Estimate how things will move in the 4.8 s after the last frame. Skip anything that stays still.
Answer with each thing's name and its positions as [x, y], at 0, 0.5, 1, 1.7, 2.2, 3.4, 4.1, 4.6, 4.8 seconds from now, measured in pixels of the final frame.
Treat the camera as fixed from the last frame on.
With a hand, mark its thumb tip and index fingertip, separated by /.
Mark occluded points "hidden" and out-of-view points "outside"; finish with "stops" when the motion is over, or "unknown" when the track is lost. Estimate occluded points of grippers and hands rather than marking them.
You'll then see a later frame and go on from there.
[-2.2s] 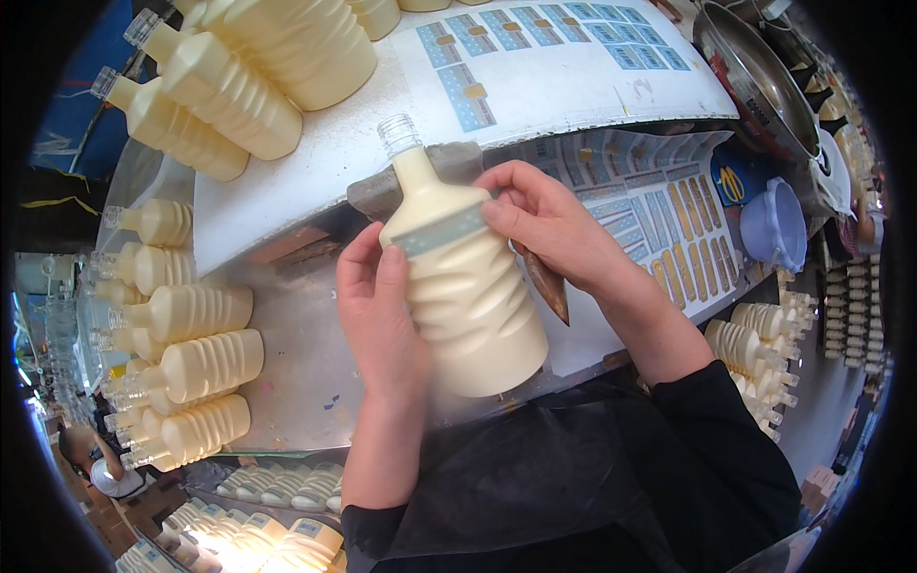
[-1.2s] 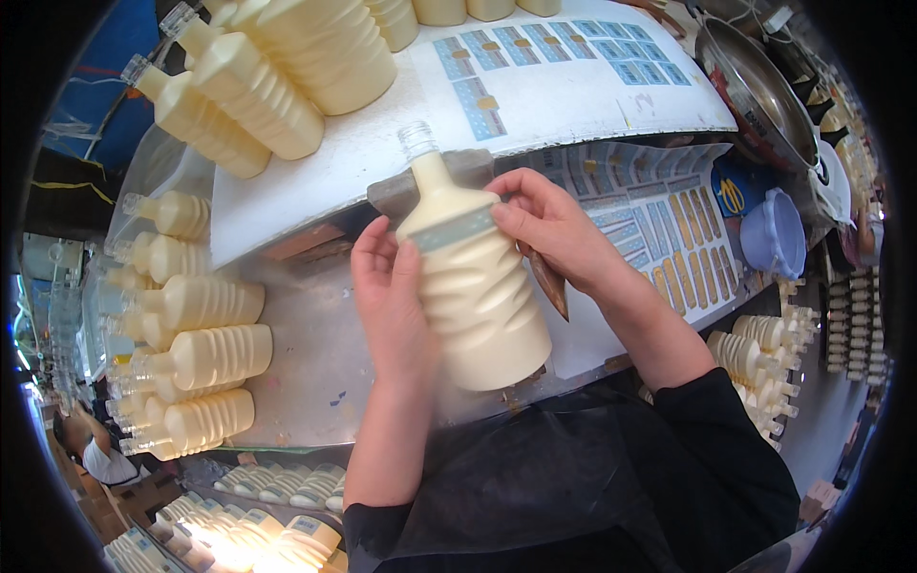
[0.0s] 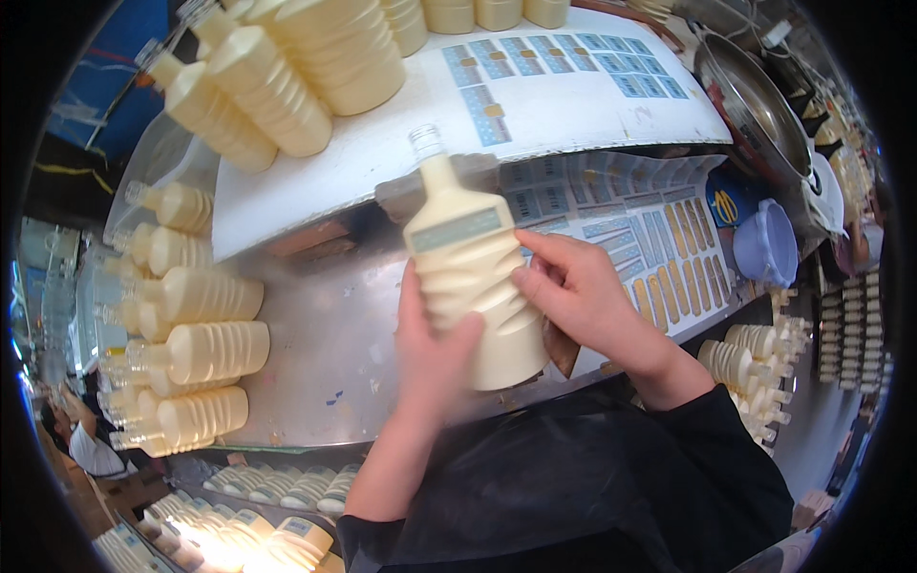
cream ribbed bottle: [470, 275] [463, 278] [469, 277] [474, 276] [476, 277] [466, 300] [480, 274] [479, 281] [465, 289]
brown flat scraper: [562, 345] [555, 362] [554, 296] [533, 187] [493, 171] [393, 175] [507, 158] [462, 165] [401, 167]
left hand: [474, 315]/[419, 257] [461, 320]/[424, 255] [410, 245]/[396, 222] [384, 227]/[410, 206] [427, 232]/[419, 215] [395, 233]/[426, 212] [424, 234]/[429, 216] [397, 236]/[430, 213] [397, 235]/[432, 216]
right hand: [517, 275]/[514, 231] [510, 294]/[512, 245] [497, 225]/[495, 193] [540, 156]/[519, 139] [508, 162]/[509, 125] [414, 200]/[400, 158] [520, 164]/[524, 126] [482, 165]/[474, 126] [417, 187]/[409, 147]

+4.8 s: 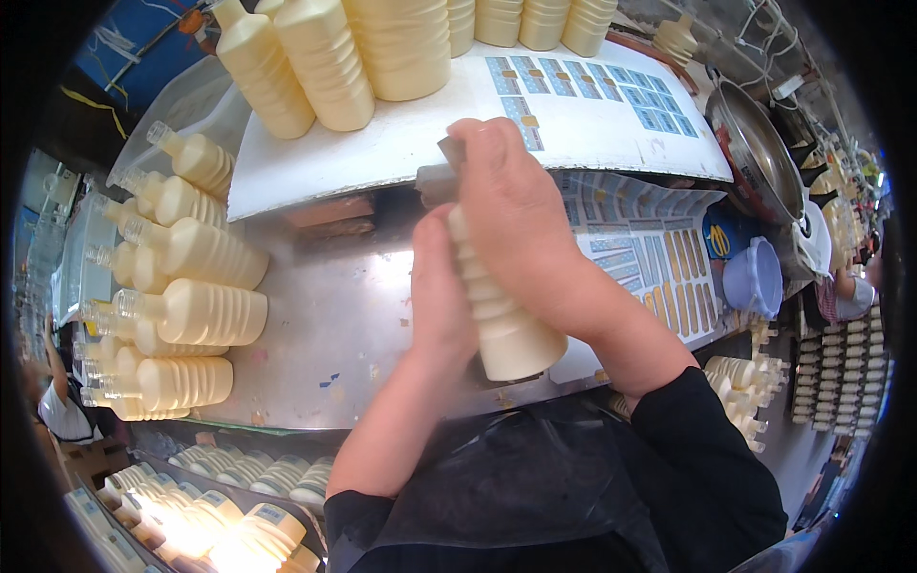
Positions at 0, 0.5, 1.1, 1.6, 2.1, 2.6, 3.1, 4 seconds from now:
cream ribbed bottle: [484, 279] [495, 274] [493, 267] [497, 236] [473, 268] [481, 274] [484, 263] [492, 261]
brown flat scraper: [451, 152] [481, 159] [530, 161] [577, 188] [615, 211] [634, 223] [627, 263] hidden
blue dotted strip decal: [485, 221] [480, 224] [489, 218] [482, 216] [462, 220] [464, 225] [474, 210] [485, 204]
blue barcode decal: [652, 122] [652, 122] [652, 122] [652, 122] [652, 122] [619, 142] [594, 197] [513, 342]
left hand: [429, 217]/[460, 207] [447, 211]/[455, 206] [446, 222]/[439, 205] [487, 300]/[457, 262] [489, 343]/[421, 283] [501, 345]/[422, 285] [477, 346]/[431, 298] [487, 328]/[440, 277]
right hand: [464, 172]/[461, 135] [497, 167]/[496, 131] [541, 168]/[551, 132] [436, 301]/[435, 297] [622, 154]/[618, 151] [628, 170]/[623, 166] [608, 205]/[603, 202] [545, 390]/[541, 368]

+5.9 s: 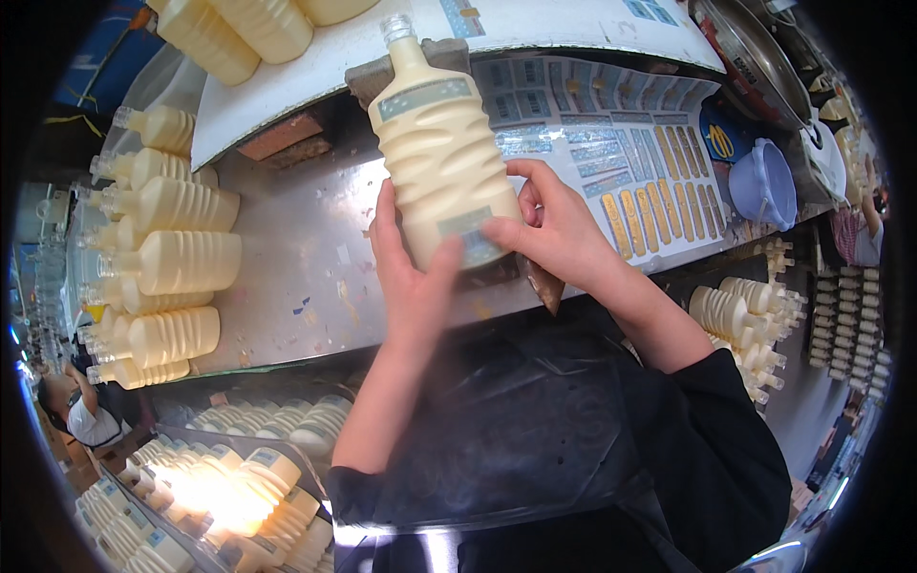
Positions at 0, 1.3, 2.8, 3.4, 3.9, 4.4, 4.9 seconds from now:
brown flat scraper: [543, 282] [504, 199] [462, 239] [481, 237] [496, 236] hidden hidden
left hand: [456, 242]/[384, 185] [469, 240]/[384, 188] [417, 214]/[393, 190] [380, 225]/[394, 201] [453, 250]/[396, 203] [400, 241]/[392, 205] [459, 251]/[393, 203]
right hand: [487, 227]/[505, 171] [511, 199]/[505, 162] [493, 285]/[484, 276] [469, 266]/[457, 252] [528, 253]/[519, 243] [476, 316]/[456, 296] [502, 255]/[480, 228]

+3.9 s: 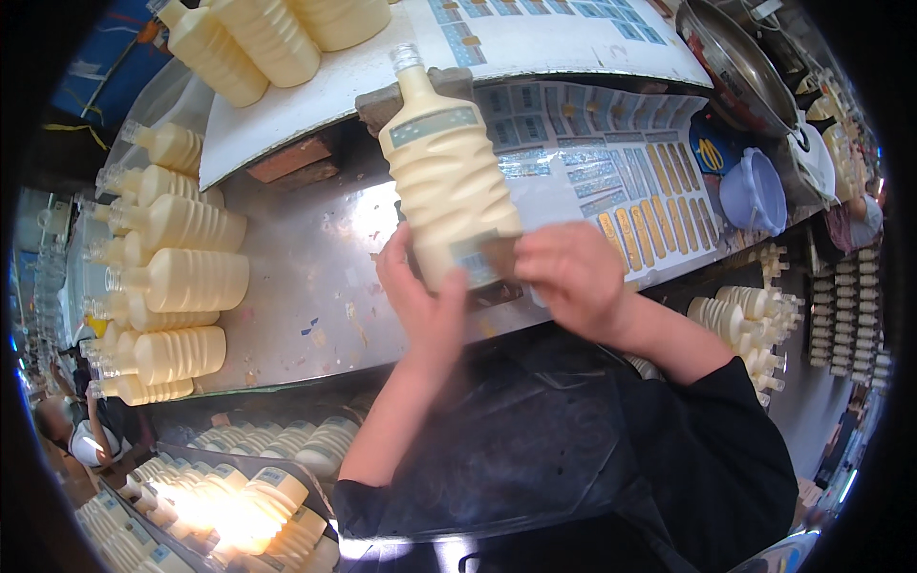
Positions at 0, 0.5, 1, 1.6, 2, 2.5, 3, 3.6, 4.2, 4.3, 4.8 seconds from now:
brown flat scraper: [500, 256] hidden hidden hidden [565, 203] [596, 265] [622, 328] [591, 308] [591, 280] [598, 278] [621, 219]
blue dotted strip decal: [433, 125] [432, 123] [433, 129] [427, 132] [444, 107] hidden hidden hidden hidden hidden hidden
gold strip decal: hidden [614, 292] [614, 292] [614, 292] [614, 292] [606, 292] [600, 267] [508, 233] [508, 211] [522, 201] [690, 15]
left hand: [458, 271]/[402, 227] [408, 263]/[399, 228] [464, 272]/[399, 227] [464, 273]/[405, 231] [460, 269]/[404, 221] [465, 269]/[469, 220] [515, 287]/[507, 249] [492, 236]/[484, 212] [487, 227]/[476, 212] [490, 227]/[479, 215] [412, 221]/[393, 196]
right hand: [530, 271]/[523, 262] [484, 332]/[466, 313] [507, 273]/[487, 248] [496, 279]/[482, 250] [576, 184]/[560, 173] [607, 306]/[609, 289] [596, 271]/[585, 268] [550, 235]/[522, 191] [518, 220]/[512, 203] [522, 217]/[516, 199] [717, 28]/[711, 31]

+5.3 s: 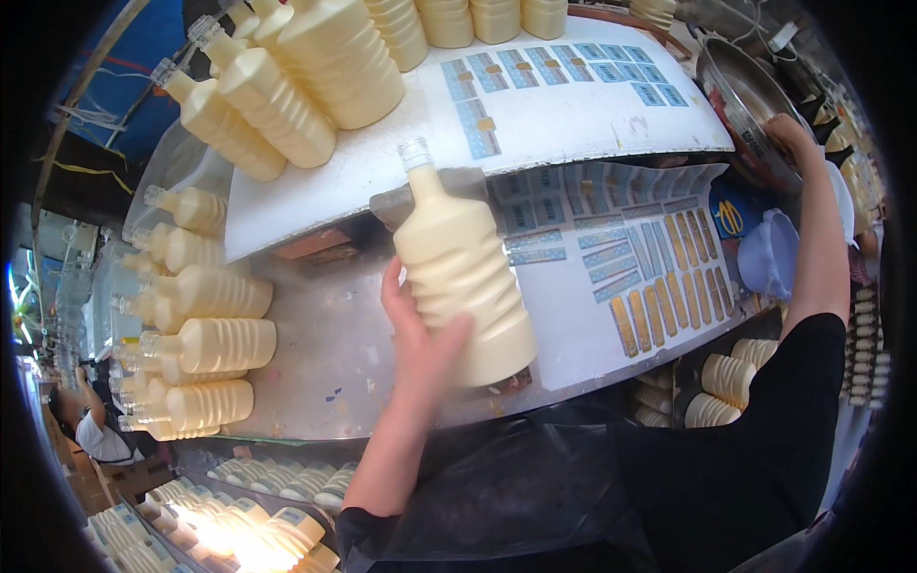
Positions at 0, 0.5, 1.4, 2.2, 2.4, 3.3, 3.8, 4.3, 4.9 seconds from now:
brown flat scraper: [648, 279] [668, 221] [526, 295] [529, 297] [531, 294] stops
gold strip decal: [653, 100] [555, 138] [447, 226] stops
left hand: [465, 316]/[395, 257] [466, 306]/[388, 247] [410, 237]/[402, 222] [430, 236]/[409, 218] stops
right hand: [765, 131]/[771, 139] [596, 120]/[594, 125] [481, 218]/[487, 216] [468, 229]/[472, 208] [473, 223]/[472, 206] [471, 218]/[468, 207] [479, 209]/[469, 203] stops

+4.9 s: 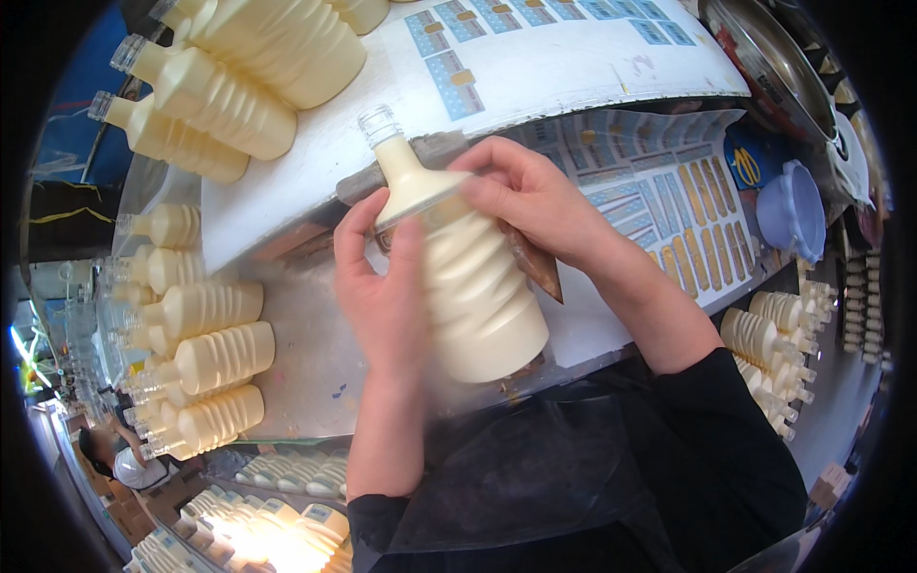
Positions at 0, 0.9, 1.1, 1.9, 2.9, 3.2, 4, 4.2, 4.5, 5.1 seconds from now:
brown flat scraper: [536, 265] [531, 266] [536, 247] [538, 179] [533, 271] [536, 268] stops
gold strip decal: [428, 206] [429, 205] [433, 205] [429, 211] [435, 209] [442, 215] stops
left hand: [408, 220]/[388, 200] [413, 215]/[390, 195] [412, 214]/[392, 193] [364, 224]/[382, 195] [378, 219]/[389, 198] [365, 224]/[386, 197] [371, 222]/[403, 204] [353, 227]/[391, 198] [404, 213]/[406, 200] [394, 215]/[404, 199]
right hand: [461, 185]/[453, 178] [459, 184]/[456, 175] [483, 157]/[464, 164] [529, 142]/[517, 136] [459, 197]/[471, 177] [464, 197]/[476, 177] stops

